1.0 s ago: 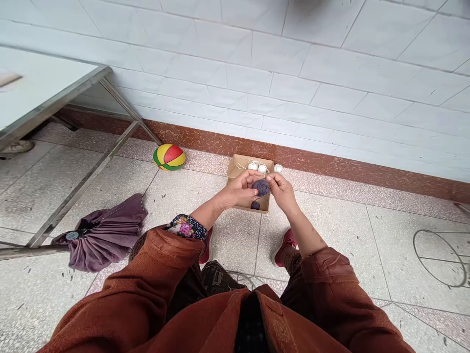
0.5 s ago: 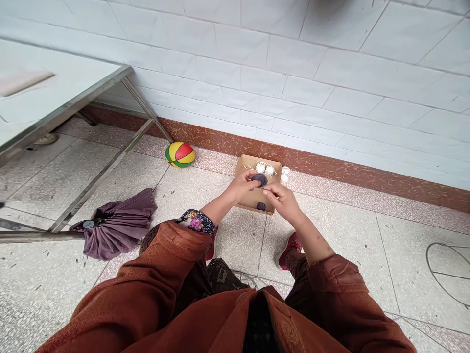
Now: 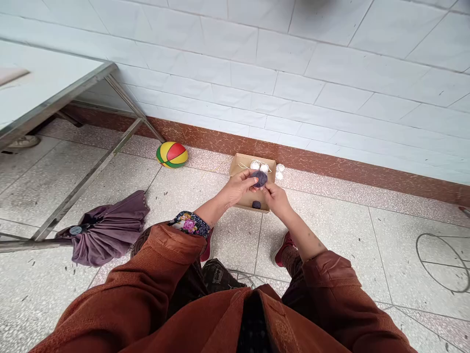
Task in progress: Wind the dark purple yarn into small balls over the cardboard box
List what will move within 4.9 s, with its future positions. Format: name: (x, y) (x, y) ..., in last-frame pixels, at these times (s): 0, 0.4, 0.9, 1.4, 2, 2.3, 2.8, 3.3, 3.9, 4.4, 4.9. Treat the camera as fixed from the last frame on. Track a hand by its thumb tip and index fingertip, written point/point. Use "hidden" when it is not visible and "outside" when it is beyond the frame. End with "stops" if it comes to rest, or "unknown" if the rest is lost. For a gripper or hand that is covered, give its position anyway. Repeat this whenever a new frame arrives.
larger dark purple yarn ball: (259, 178) (259, 186) (259, 177) (262, 189) (255, 179) (262, 188) (254, 175) (266, 199) (255, 180) (257, 175) (262, 190)
left hand: (259, 180)/(261, 175) (263, 190)/(262, 182) (259, 179)/(259, 172) (265, 195)/(263, 185) (258, 181)/(256, 174) (265, 193)/(263, 184) (256, 181)/(255, 170) (264, 203)/(270, 183) (258, 186)/(257, 177) (258, 181)/(258, 171) (263, 197)/(264, 185)
right hand: (259, 186)/(259, 191) (267, 182)/(266, 188) (258, 187)/(258, 191) (274, 177)/(272, 183) (250, 200)/(251, 204) (270, 179)/(268, 184) (249, 200)/(251, 205) (279, 172)/(278, 180) (259, 191)/(259, 196) (257, 190)/(257, 196) (273, 175)/(269, 183)

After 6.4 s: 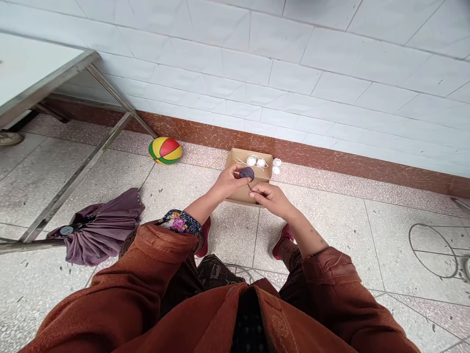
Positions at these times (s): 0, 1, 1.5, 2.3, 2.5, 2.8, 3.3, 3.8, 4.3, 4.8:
larger dark purple yarn ball: (247, 175) (249, 176) (261, 189) (258, 191) (262, 191) (251, 176) (260, 192) (251, 176) (259, 193) (248, 174)
left hand: (252, 180)/(247, 172) (254, 182)/(251, 172) (258, 191)/(264, 176) (259, 197)/(262, 178) (260, 197)/(267, 178) (253, 183)/(254, 171) (261, 199)/(267, 180) (253, 183)/(254, 171) (259, 198)/(265, 175) (253, 178)/(253, 168)
right hand: (249, 192)/(252, 198) (251, 192)/(252, 197) (263, 177)/(263, 184) (265, 174)/(264, 180) (262, 176)/(263, 183) (249, 191)/(251, 196) (268, 170)/(268, 178) (248, 193)/(251, 198) (269, 169)/(269, 178) (247, 190)/(249, 196)

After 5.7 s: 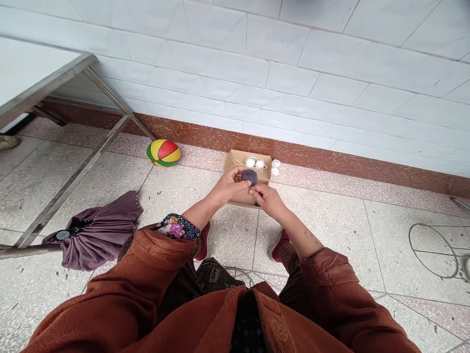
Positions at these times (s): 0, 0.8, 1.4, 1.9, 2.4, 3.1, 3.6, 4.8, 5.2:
larger dark purple yarn ball: (249, 178) (253, 178) (262, 201) (258, 197) (250, 204) (235, 219) (241, 213) (244, 233) (250, 246)
left hand: (252, 183)/(251, 173) (253, 186)/(254, 173) (261, 209)/(265, 186) (266, 203)/(261, 193) (252, 210)/(252, 196) (239, 232)/(238, 206) (246, 223)/(244, 199) (249, 244)/(242, 221) (248, 260)/(248, 225)
right hand: (249, 192)/(249, 196) (253, 185)/(255, 190) (264, 184)/(265, 191) (265, 209)/(266, 214) (253, 202)/(258, 210) (237, 224)/(237, 226) unknown

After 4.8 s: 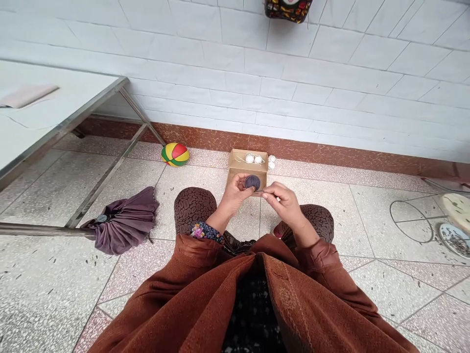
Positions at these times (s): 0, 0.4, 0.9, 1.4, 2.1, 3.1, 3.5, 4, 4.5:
larger dark purple yarn ball: (252, 183) (257, 184) (249, 178) (259, 185) (259, 188) (260, 188) (264, 195) (249, 182) (260, 196)
left hand: (256, 188)/(250, 178) (257, 188)/(254, 174) (252, 181)/(247, 174) (259, 190)/(257, 175) (264, 196)/(256, 181) (266, 196)/(262, 179) (265, 197)/(262, 179) (251, 186)/(249, 178) (261, 203)/(259, 190)
right hand: (259, 194)/(257, 197) (257, 176)/(256, 182) (253, 203)/(251, 207) (260, 174)/(260, 181) (260, 176)/(259, 180) (262, 181)/(262, 187) (262, 185)/(262, 188) (258, 195)/(259, 199) (260, 182)/(261, 187)

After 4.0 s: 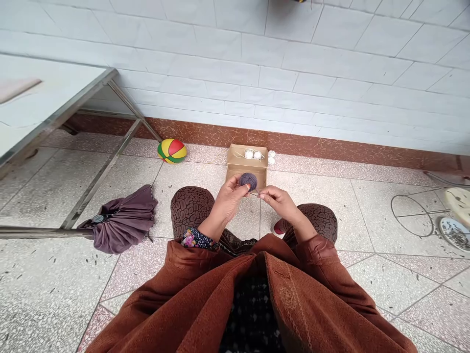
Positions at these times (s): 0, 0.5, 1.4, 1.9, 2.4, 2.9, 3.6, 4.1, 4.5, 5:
larger dark purple yarn ball: (248, 181) (259, 196) (265, 202) (247, 184) (252, 172) (260, 163) (255, 144) (253, 138) (264, 154) (254, 141)
left hand: (251, 186)/(249, 177) (261, 205)/(259, 190) (264, 208)/(262, 182) (250, 189)/(241, 172) (254, 178)/(247, 157) (260, 169)/(258, 143) (258, 147)/(255, 130) (255, 140)/(249, 128) (263, 159)/(265, 140) (255, 143)/(252, 130)
right hand: (258, 195)/(259, 199) (260, 183)/(261, 187) (261, 181)/(260, 186) (254, 202)/(253, 206) (255, 180)/(254, 186) (263, 145)/(263, 152) (262, 125)/(260, 132) (255, 149)/(257, 155) unknown

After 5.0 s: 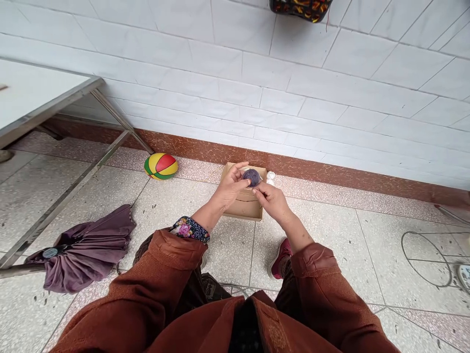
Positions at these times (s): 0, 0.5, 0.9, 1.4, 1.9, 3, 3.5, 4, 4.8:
larger dark purple yarn ball: (251, 178) (262, 198) (252, 178) (263, 194) (249, 177) (251, 190) (247, 179) (253, 195) (248, 189)
left hand: (252, 182)/(249, 164) (260, 203)/(266, 179) (253, 182)/(251, 166) (261, 199)/(264, 176) (249, 183)/(245, 163) (253, 196)/(254, 176) (246, 182)/(247, 167) (253, 200)/(256, 181) (249, 194)/(248, 176)
right hand: (253, 191)/(253, 196) (270, 176)/(269, 182) (254, 191)/(256, 197) (274, 176)/(273, 180) (251, 194)/(250, 199) (254, 191)/(253, 194) (247, 193)/(245, 196) (261, 182)/(261, 188) (255, 188)/(253, 192)

